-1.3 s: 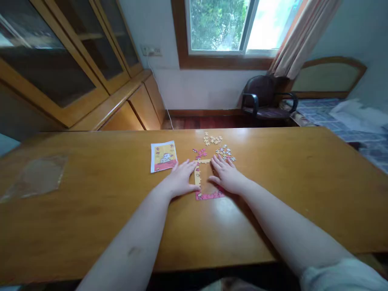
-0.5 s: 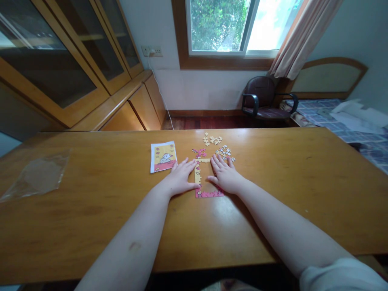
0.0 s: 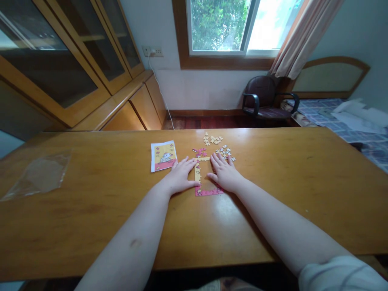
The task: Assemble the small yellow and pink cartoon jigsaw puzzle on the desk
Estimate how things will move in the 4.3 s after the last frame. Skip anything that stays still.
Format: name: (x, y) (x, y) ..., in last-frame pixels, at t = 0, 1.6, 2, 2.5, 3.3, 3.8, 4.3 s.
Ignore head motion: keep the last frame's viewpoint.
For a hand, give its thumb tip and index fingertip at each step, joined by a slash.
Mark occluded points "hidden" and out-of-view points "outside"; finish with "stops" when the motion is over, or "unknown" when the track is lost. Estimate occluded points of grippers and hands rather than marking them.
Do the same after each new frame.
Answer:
pink jigsaw piece: (198, 154) (195, 152) (195, 152) (197, 165) (202, 171) stops
left hand: (201, 184)/(199, 162) (193, 155)/(192, 153) (194, 155)/(195, 155) (198, 166)/(196, 166) (202, 172)/(199, 171) (202, 173)/(201, 171) (202, 173)/(203, 171)
right hand: (206, 173)/(210, 157) (213, 160)/(211, 156) (212, 163)/(210, 158) (205, 174)/(205, 170) stops

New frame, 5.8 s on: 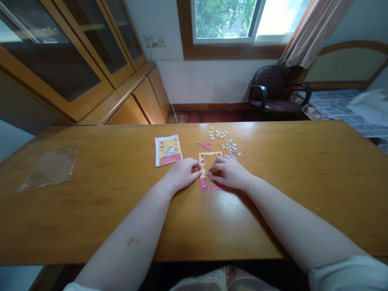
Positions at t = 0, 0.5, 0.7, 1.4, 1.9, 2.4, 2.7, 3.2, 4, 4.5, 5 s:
pink jigsaw piece: (209, 174) (209, 176) (208, 177) (210, 176) (209, 177) (208, 179) (208, 180) (218, 176) stops
left hand: (201, 173)/(200, 172) (202, 176)/(201, 175) (202, 177)/(201, 175) (202, 177)/(198, 177) (202, 177)/(197, 178) (202, 178)/(198, 178) (202, 178)/(198, 178) (206, 178)/(206, 177) (213, 182)/(215, 179) (215, 183)/(218, 181) (215, 183)/(218, 183)
right hand: (211, 179)/(211, 173) (211, 179)/(211, 175) (210, 180)/(211, 177) (213, 178)/(213, 177) (213, 179)/(213, 178) (212, 182)/(212, 180) (211, 182)/(211, 181) (224, 178)/(222, 177) (222, 179)/(223, 179) (222, 173)/(230, 173) (222, 174)/(230, 173)

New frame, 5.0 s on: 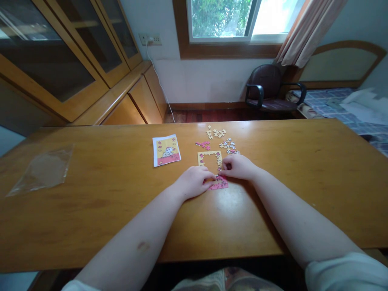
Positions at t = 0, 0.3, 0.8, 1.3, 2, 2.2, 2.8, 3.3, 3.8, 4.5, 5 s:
left hand: (214, 182)/(216, 182) (214, 183)/(217, 182) (214, 183)/(217, 182) (215, 183)/(217, 182) (214, 182)/(219, 179) (208, 173)/(213, 171) (192, 155)/(195, 155) stops
right hand: (221, 173)/(229, 172) (220, 173)/(229, 172) (221, 173)/(228, 172) (221, 174)/(229, 173) (219, 174)/(228, 173) (219, 170)/(228, 172) (205, 151)/(205, 148) (200, 144)/(202, 144) (195, 146)/(200, 145) stops

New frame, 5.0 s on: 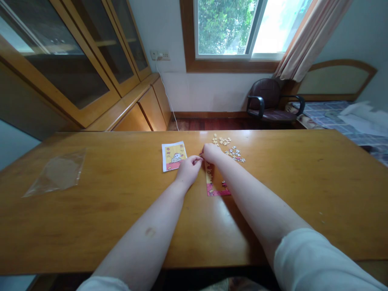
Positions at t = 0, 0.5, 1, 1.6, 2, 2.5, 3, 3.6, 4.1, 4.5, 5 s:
pink jigsaw piece: (201, 154) (210, 160) (226, 177) (235, 178) (232, 182) (228, 183) (226, 184) (224, 182) stops
left hand: (200, 160)/(203, 161) (201, 161)/(203, 162) (212, 173)/(215, 173) (217, 181)/(218, 183) (215, 176)/(216, 180) (220, 184)/(224, 184) (222, 190)/(226, 185) (223, 192)/(226, 192) (221, 186)/(222, 182) (220, 186)/(219, 186) (218, 184)/(218, 184)
right hand: (201, 155)/(204, 153) (213, 161)/(209, 159) (226, 180)/(225, 176) (239, 180)/(235, 182) (234, 184)/(231, 185) (234, 185)/(230, 184) (228, 187)/(228, 189) (229, 185)/(225, 185) (225, 184)/(225, 184) (230, 182)/(228, 183) (227, 184)/(227, 186)

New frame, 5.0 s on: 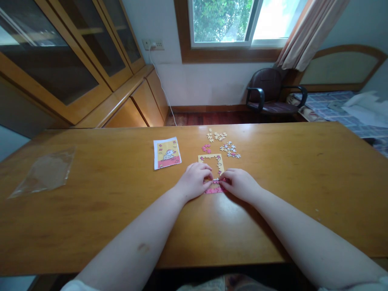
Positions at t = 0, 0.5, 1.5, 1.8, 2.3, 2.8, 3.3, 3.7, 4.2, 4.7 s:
pink and white jigsaw piece: (234, 154) (234, 154) (234, 154) (234, 154) (234, 154) (234, 156) (233, 155) (233, 160) (234, 163) (231, 168)
left hand: (211, 181)/(212, 182) (213, 184)/(214, 181) (211, 182)/(210, 182) (211, 182)/(210, 182) (210, 180)/(210, 181) (209, 177)/(210, 178) (207, 172)/(208, 173) stops
right hand: (221, 182)/(221, 183) (223, 181)/(221, 185) (223, 182)/(219, 184) (223, 185)/(217, 185) (223, 185)/(215, 185) (235, 163)/(233, 161) (233, 162)/(233, 155) (234, 163)/(233, 162) (235, 164)/(234, 165) (234, 167)/(230, 168)

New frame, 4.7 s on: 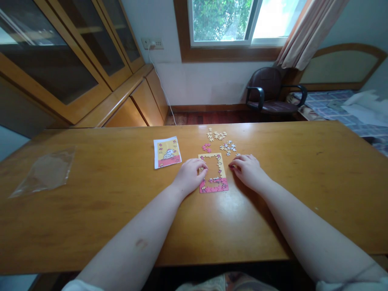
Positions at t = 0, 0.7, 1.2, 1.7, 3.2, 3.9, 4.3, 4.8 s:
pink and white jigsaw piece: (230, 167) (230, 171) (230, 172) (231, 174) (215, 180) (214, 180) (212, 180) (208, 180)
left hand: (206, 170)/(207, 171) (206, 170)/(207, 171) (205, 169)/(207, 171) (205, 169)/(207, 171) (203, 168)/(206, 169) (198, 179)/(207, 174) stops
right hand: (234, 166)/(230, 167) (232, 172)/(233, 172) (231, 174)/(231, 173) (234, 179)/(234, 177) (218, 180)/(216, 179) (219, 184)/(217, 185) (218, 186)/(214, 185) (216, 193)/(208, 186)

